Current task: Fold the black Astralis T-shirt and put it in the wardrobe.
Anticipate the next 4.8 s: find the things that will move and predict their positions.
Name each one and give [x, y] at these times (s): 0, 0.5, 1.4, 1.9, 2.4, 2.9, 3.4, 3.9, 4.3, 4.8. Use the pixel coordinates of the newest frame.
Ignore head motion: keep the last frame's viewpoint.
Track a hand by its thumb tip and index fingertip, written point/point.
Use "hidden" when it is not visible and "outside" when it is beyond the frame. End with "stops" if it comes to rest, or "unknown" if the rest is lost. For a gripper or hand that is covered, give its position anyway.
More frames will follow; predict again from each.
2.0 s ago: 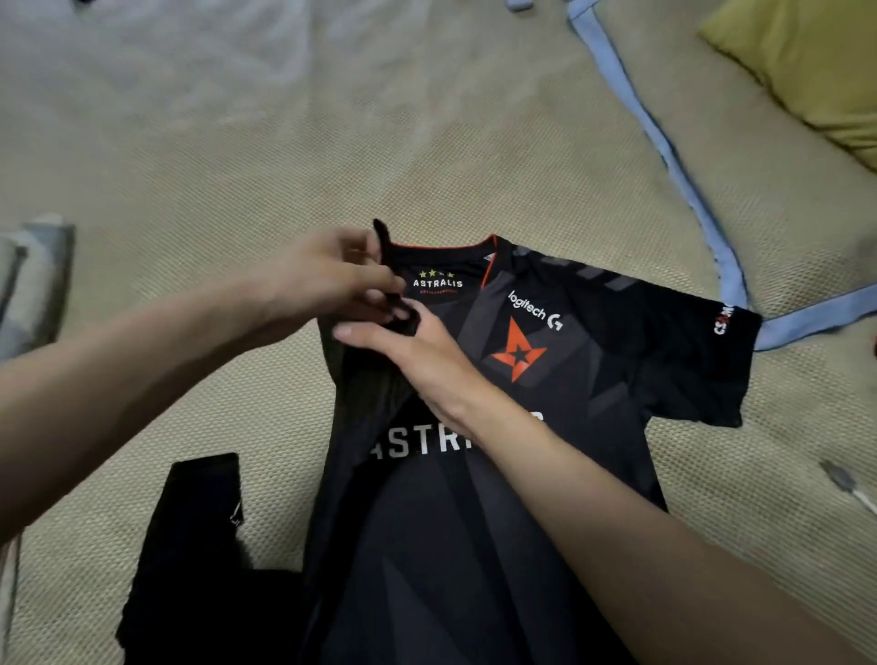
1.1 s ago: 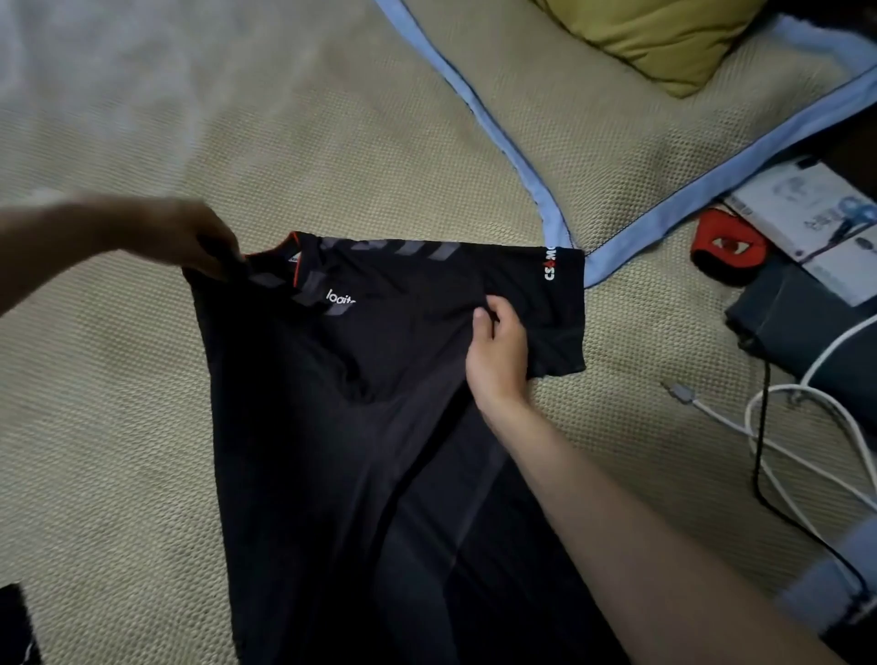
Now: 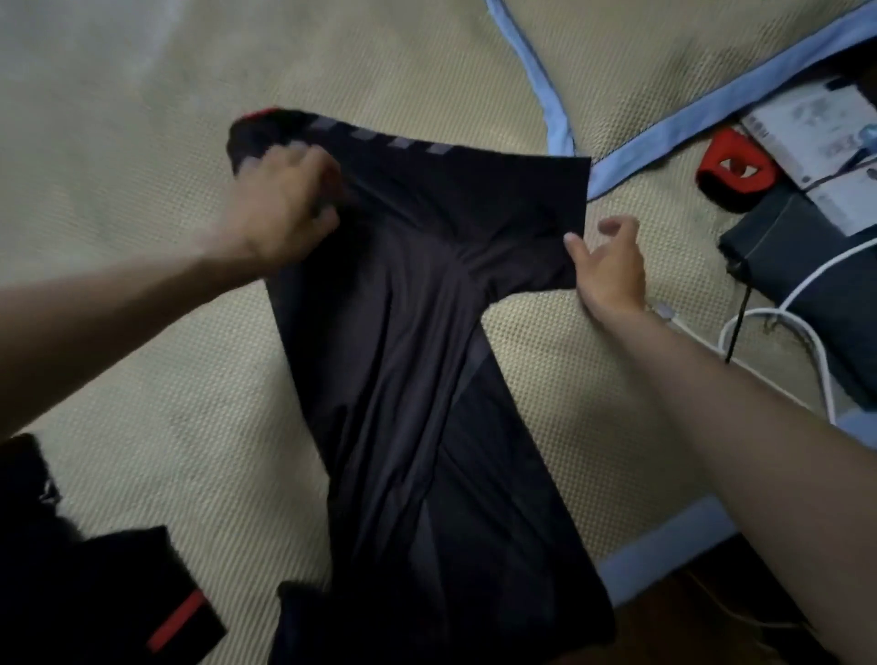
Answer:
black Astralis T-shirt: [411, 363] [399, 422] [405, 506] [420, 449] [423, 413] [418, 347] [417, 330] [394, 346] [358, 247] [371, 365]
left hand: [329, 213]/[325, 181] outside/[341, 639] outside [504, 633]/[481, 610] [387, 659]/outside [442, 245]/[422, 204] [447, 229]/[438, 187] [280, 180]/[271, 196] outside [275, 439]/[292, 419]
right hand: [570, 234]/[601, 231] [527, 505]/[559, 496] [552, 607]/[547, 644] [583, 576]/[588, 598] [542, 553]/[571, 548] [527, 253]/[502, 265] [519, 204]/[537, 201] [451, 206]/[452, 226] [352, 44]/[359, 30] [494, 324]/[474, 307]

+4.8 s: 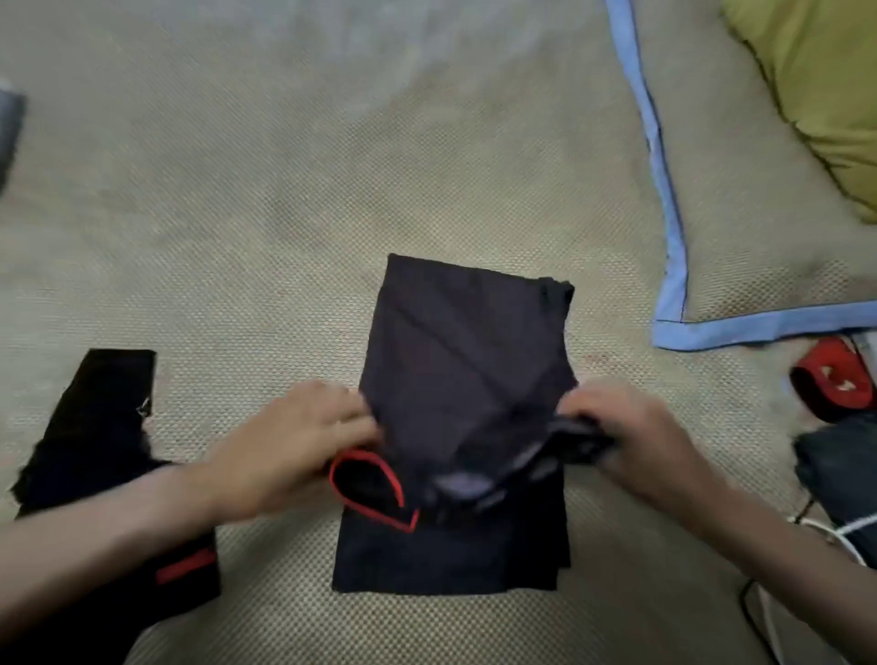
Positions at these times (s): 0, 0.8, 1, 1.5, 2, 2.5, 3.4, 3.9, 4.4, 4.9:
black Astralis T-shirt: [459, 425] [461, 441] [457, 506] [454, 536] [452, 546] hidden hidden hidden hidden hidden
left hand: [367, 456]/[385, 445] [428, 319]/[425, 306] [376, 499]/[387, 493] [451, 479]/[448, 425] [411, 491]/[382, 477] unknown
right hand: [571, 433]/[558, 411] [519, 345]/[553, 333] [563, 497]/[575, 497] [459, 469]/[468, 423] [513, 513]/[551, 504] unknown

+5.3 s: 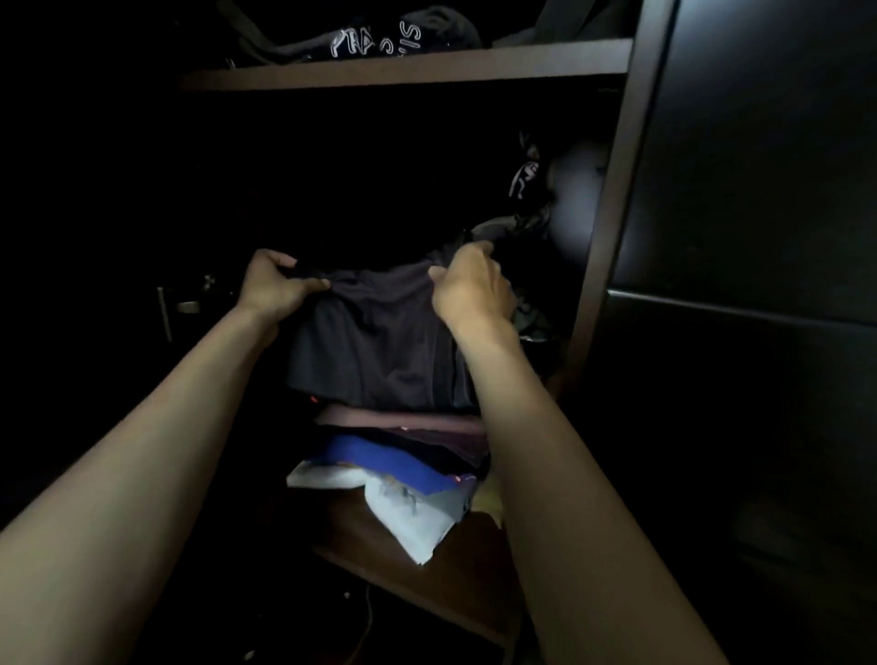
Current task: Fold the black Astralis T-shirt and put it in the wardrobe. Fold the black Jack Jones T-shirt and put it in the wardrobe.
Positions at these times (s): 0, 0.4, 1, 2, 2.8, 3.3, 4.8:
black Astralis T-shirt: [384, 340] [400, 373] [432, 390] hidden hidden hidden hidden
left hand: [333, 280]/[296, 261] [377, 333]/[382, 321] [190, 536]/[192, 512] unknown
right hand: [442, 265]/[482, 252] [428, 351]/[446, 332] [230, 562]/[246, 525] unknown

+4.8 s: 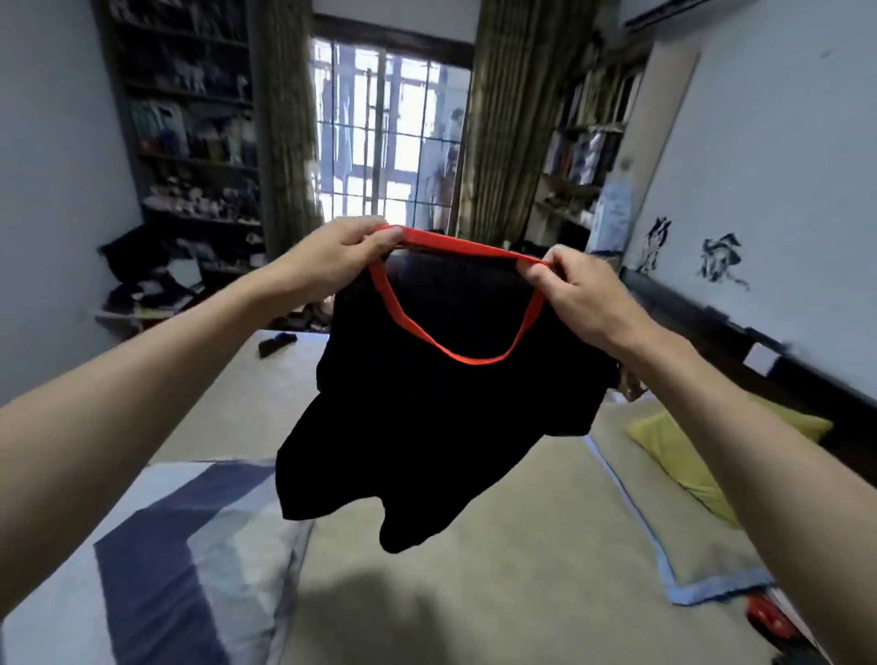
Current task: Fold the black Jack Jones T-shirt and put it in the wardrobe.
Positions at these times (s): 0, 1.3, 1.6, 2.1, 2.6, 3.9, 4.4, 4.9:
black Jack Jones T-shirt with red collar: [432, 391] [668, 460] [733, 506] [782, 583] [660, 519] [620, 501] outside outside
left hand: [399, 232]/[383, 262] [565, 288]/[551, 275] [674, 427]/[651, 400] [745, 287]/[725, 286] [667, 239]/[655, 236] [535, 262]/[537, 259] [688, 416]/[684, 352] [522, 571]/[511, 520]
right hand: [523, 261]/[544, 289] [726, 282]/[741, 322] [752, 272]/[763, 288] [840, 196]/[802, 222] [747, 411]/[737, 443] [767, 340]/[760, 343] outside [696, 606]/[672, 585]

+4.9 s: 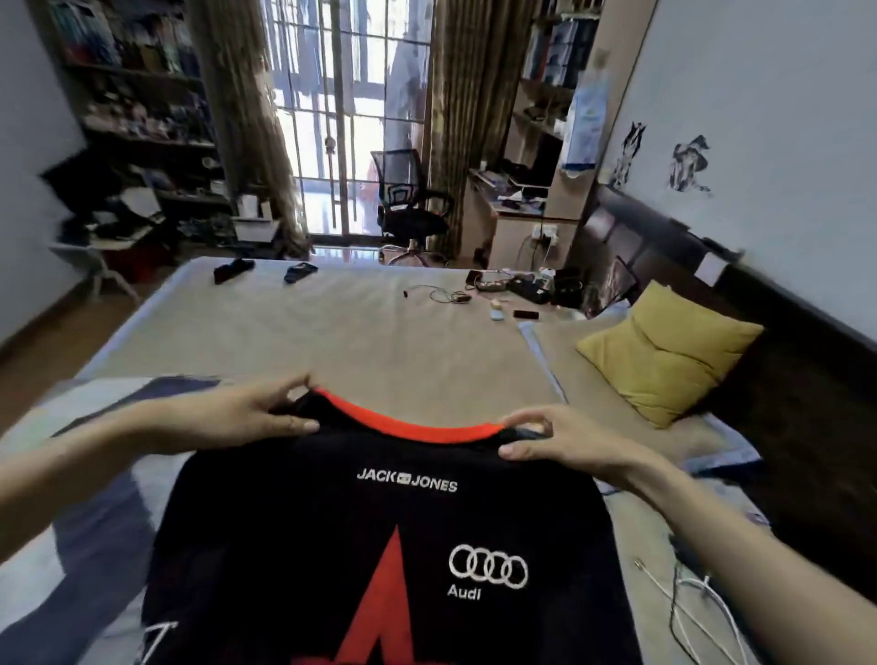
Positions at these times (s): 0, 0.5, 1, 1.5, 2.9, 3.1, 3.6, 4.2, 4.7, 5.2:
black Jack Jones T-shirt with red collar: [391, 569] [392, 544] [376, 538] [380, 526] [390, 542] [391, 542] [387, 538] stops
left hand: [321, 428]/[332, 389] [343, 493]/[346, 485] [341, 439]/[340, 432] [420, 495]/[418, 473] [424, 492]/[420, 469] [423, 497]/[420, 473] [414, 440]/[403, 435] [399, 419]/[398, 424] [409, 430]/[409, 423] [344, 469]/[320, 458]
right hand: [499, 459]/[491, 446] [433, 489]/[430, 485] [408, 433]/[412, 431] [467, 491]/[469, 498] [494, 504]/[496, 509] [502, 481]/[502, 496] [497, 482]/[495, 485] [509, 460]/[508, 467] [499, 476]/[511, 469] [452, 483]/[452, 473]

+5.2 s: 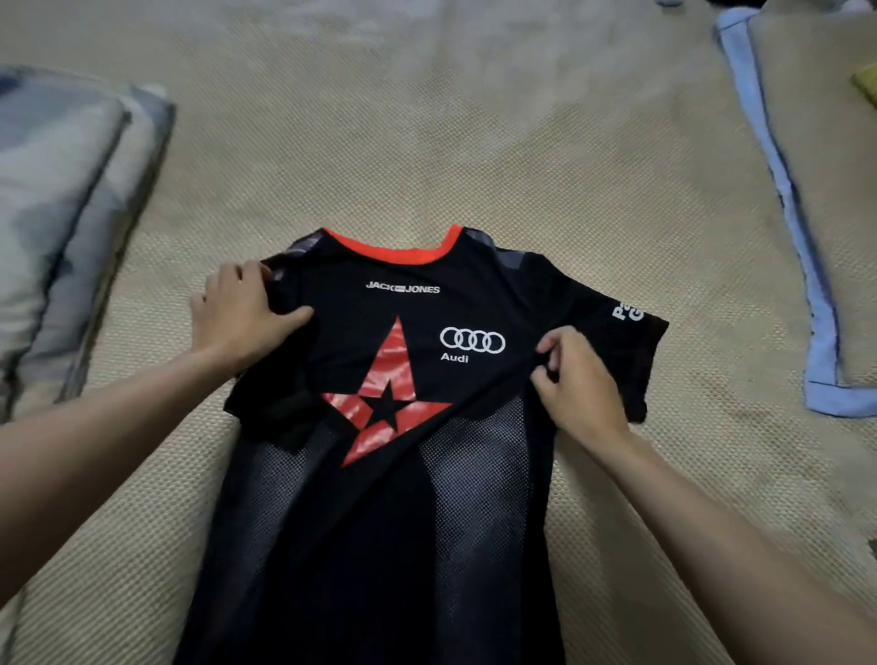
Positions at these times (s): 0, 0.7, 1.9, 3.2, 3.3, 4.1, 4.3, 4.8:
black Jack Jones T-shirt with red collar: [391, 452] [361, 450] [356, 440] [370, 467] [367, 474] [408, 452] [435, 438] [459, 433]
left hand: [312, 314]/[263, 284] [102, 318]/[119, 308] [141, 362]/[93, 323] [177, 317]/[150, 294] [275, 314]/[261, 284] [334, 274]/[356, 246] [358, 246]/[351, 236] [454, 234]/[460, 228]
right hand: [539, 369]/[542, 351] [249, 358]/[260, 346] [334, 223]/[332, 212] [482, 375]/[482, 365] [410, 373]/[417, 354] [463, 344]/[472, 337] [517, 324]/[532, 317] [629, 329]/[625, 326]

